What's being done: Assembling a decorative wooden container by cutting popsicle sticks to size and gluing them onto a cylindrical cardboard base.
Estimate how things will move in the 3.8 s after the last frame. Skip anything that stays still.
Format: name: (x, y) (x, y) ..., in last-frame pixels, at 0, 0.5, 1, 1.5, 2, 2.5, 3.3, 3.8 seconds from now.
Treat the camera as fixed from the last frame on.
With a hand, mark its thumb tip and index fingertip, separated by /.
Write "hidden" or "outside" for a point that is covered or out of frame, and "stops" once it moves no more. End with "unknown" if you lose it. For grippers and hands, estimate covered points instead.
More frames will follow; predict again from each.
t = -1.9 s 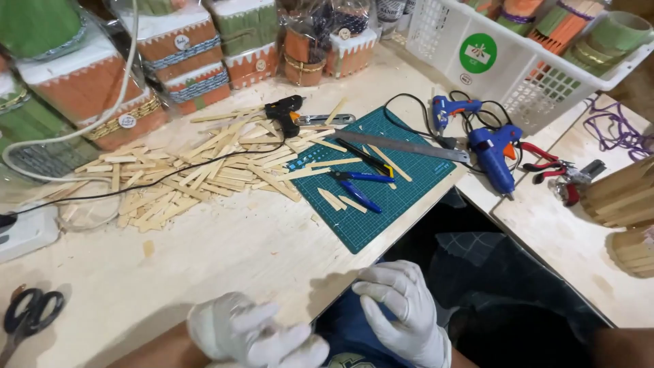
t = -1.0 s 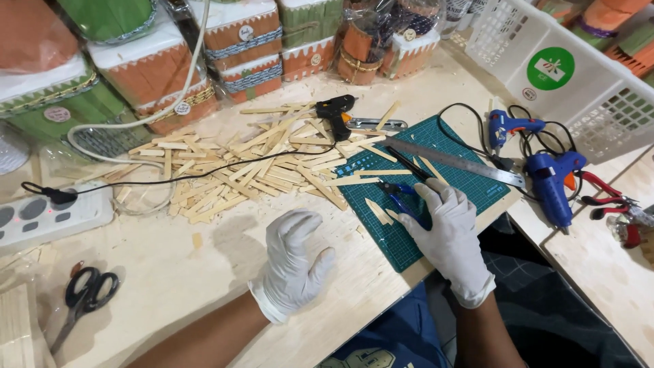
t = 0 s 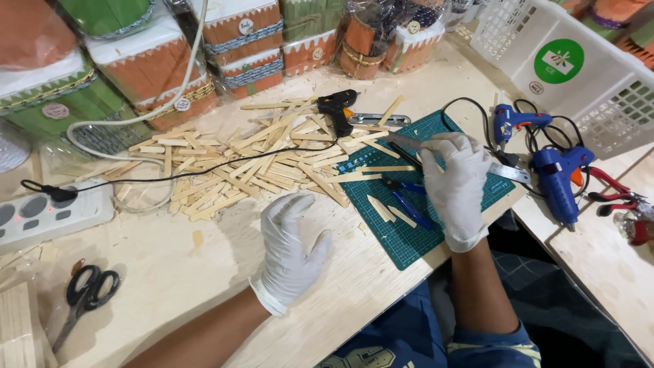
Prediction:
long popsicle stick: hidden hidden (440, 192) (441, 193) (451, 195) (432, 199) (369, 230) (369, 230)
short pointed stick piece: (402, 216) (402, 216) (402, 216) (402, 216) (402, 216) (402, 216) (403, 190) hidden
left hand: (327, 230)/(309, 198) (319, 228)/(297, 197) (307, 223)/(287, 194) (307, 221)/(287, 192) (305, 218)/(287, 190) (311, 219)/(297, 191) (340, 242)/(346, 229) (338, 240)/(343, 229)
right hand: (421, 157)/(427, 159) (406, 218)/(429, 186) (428, 199)/(432, 186) (441, 201)/(450, 198) (469, 211)/(467, 213) (467, 225)/(462, 217) (417, 200)/(418, 199) (389, 209)/(395, 209)

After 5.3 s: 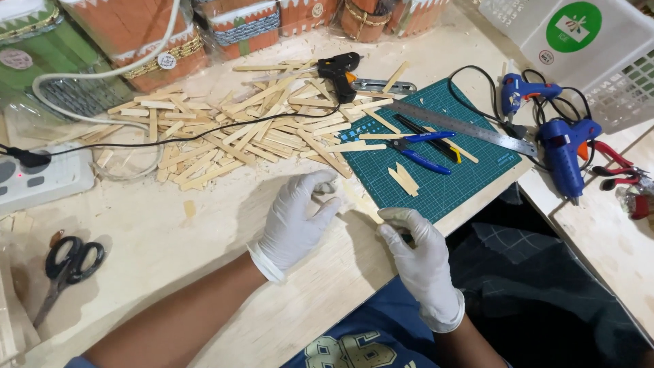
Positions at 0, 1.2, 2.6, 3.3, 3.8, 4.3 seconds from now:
long popsicle stick: (360, 202) (317, 176) (310, 168) (317, 172) (327, 178) (330, 180)
short pointed stick piece: (408, 178) (408, 178) (401, 173) (370, 191) (336, 194) (336, 196)
left hand: (335, 198)/(335, 177) (313, 184)/(324, 187) (315, 187)/(318, 162) (325, 189)/(326, 182) (339, 201)/(338, 186) (339, 203)/(337, 188)
right hand: (380, 227)/(380, 215) (420, 146)/(420, 127) (403, 186)/(409, 182) (373, 201)/(379, 192) (334, 208)/(342, 201) (335, 211)/(344, 203)

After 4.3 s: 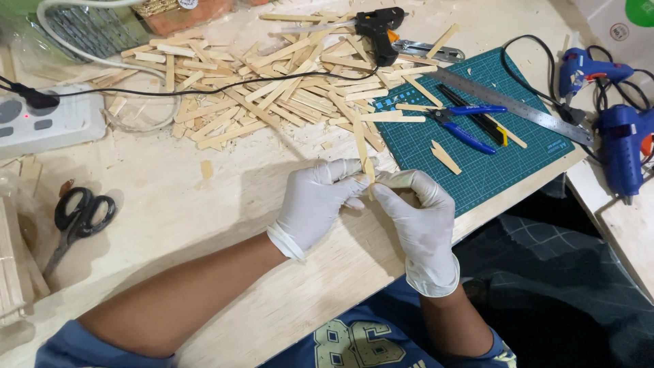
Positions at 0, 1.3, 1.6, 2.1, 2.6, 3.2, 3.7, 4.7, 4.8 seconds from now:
blue-handled cutting pliers: (463, 123) (463, 123) (463, 123) (458, 118) (479, 165) (419, 200) stops
long popsicle stick: (363, 152) (375, 153) (377, 154) (380, 153) (378, 151) (390, 168) stops
short pointed stick piece: (369, 171) (369, 165) (368, 163) (368, 161) (366, 160) (376, 179) stops
left hand: (371, 178)/(369, 162) (372, 182)/(371, 165) (364, 174)/(371, 163) (354, 173)/(369, 165) (350, 175)/(370, 166) (369, 189)/(374, 179) (369, 192)/(375, 184) stops
right hand: (365, 188)/(376, 179) (371, 193)/(382, 180) (471, 151)/(482, 136) (458, 139)/(484, 99) (488, 168)/(483, 151) (424, 206)/(419, 191) (430, 209)/(424, 193) (424, 203)/(419, 192) (422, 205)/(422, 197)

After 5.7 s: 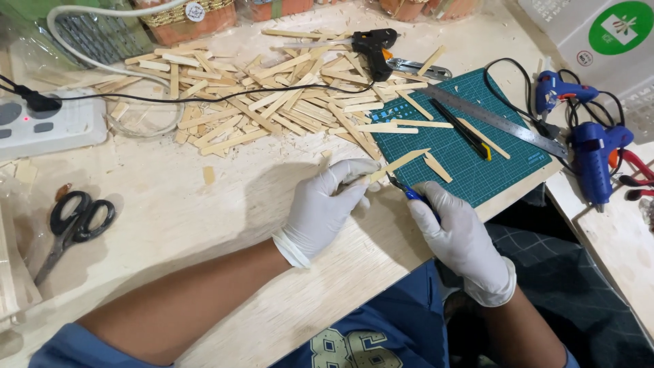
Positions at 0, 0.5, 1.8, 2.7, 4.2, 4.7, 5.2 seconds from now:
blue-handled cutting pliers: (411, 193) (401, 193) (453, 185) (396, 184) (378, 172) (382, 163) (380, 164)
long popsicle stick: (389, 169) (387, 165) (454, 152) (380, 157) (366, 148) (372, 140) (363, 140)
short pointed stick piece: (375, 176) (370, 168) (433, 169) stops
left hand: (367, 181)/(377, 169) (362, 169)/(369, 158) (384, 138)/(390, 114) (363, 166)/(359, 182) (344, 155)/(340, 173) (349, 145)/(347, 163) (347, 145)/(346, 159)
right hand: (409, 199)/(408, 199) (395, 196)/(400, 187) (468, 186)/(433, 185) (395, 191)/(393, 175) (367, 174)/(371, 164) (373, 168)/(372, 157) (375, 164)/(372, 159)

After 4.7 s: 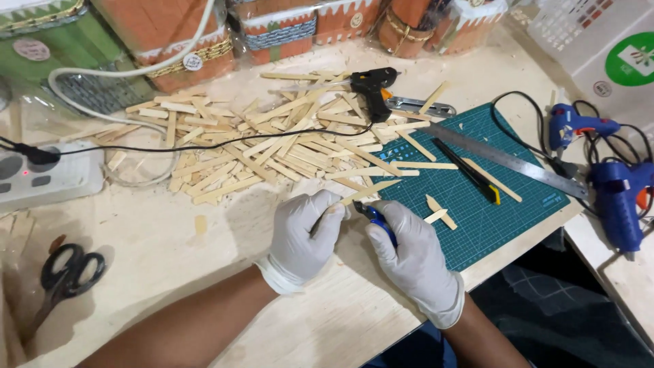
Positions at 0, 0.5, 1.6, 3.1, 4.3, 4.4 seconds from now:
blue-handled cutting pliers: (377, 219) (374, 222) (377, 227) (372, 227) (411, 227) (418, 214)
long popsicle stick: (369, 191) (358, 192) (361, 202) (362, 202) (371, 208) (374, 205)
left hand: (339, 204)/(338, 222) (336, 207)/(336, 221) (339, 217)/(335, 231) (329, 217)/(332, 227) (342, 223)/(341, 234) (348, 225)/(346, 230)
right hand: (367, 226)/(368, 210) (367, 224)/(367, 214) (363, 224)/(374, 235) (364, 224)/(367, 233) (372, 232)/(374, 221) (383, 217)/(383, 212)

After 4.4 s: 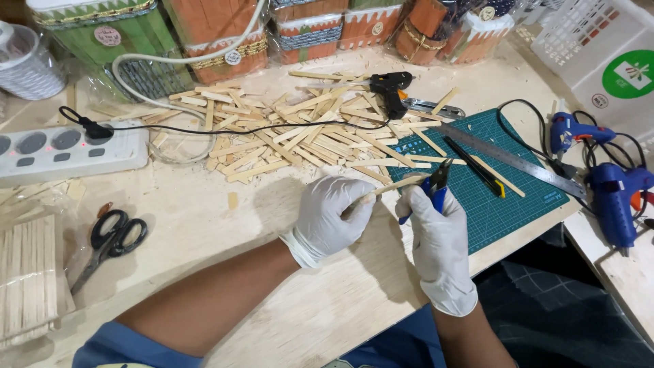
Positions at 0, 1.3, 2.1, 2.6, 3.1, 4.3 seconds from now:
blue-handled cutting pliers: (434, 188) (499, 177) (421, 160) (428, 160) (428, 165) (429, 168)
long popsicle stick: (391, 186) (465, 171) (374, 170) (380, 163) (379, 170) (378, 172)
left hand: (372, 195)/(371, 199) (364, 185)/(368, 202) (365, 174)/(369, 180) outside (620, 357)/(635, 351) unknown
right hand: (403, 190)/(403, 187) (453, 167)/(451, 165) (386, 158)/(396, 151) (395, 155)/(405, 146) (396, 161)/(404, 150) (393, 161)/(401, 150)

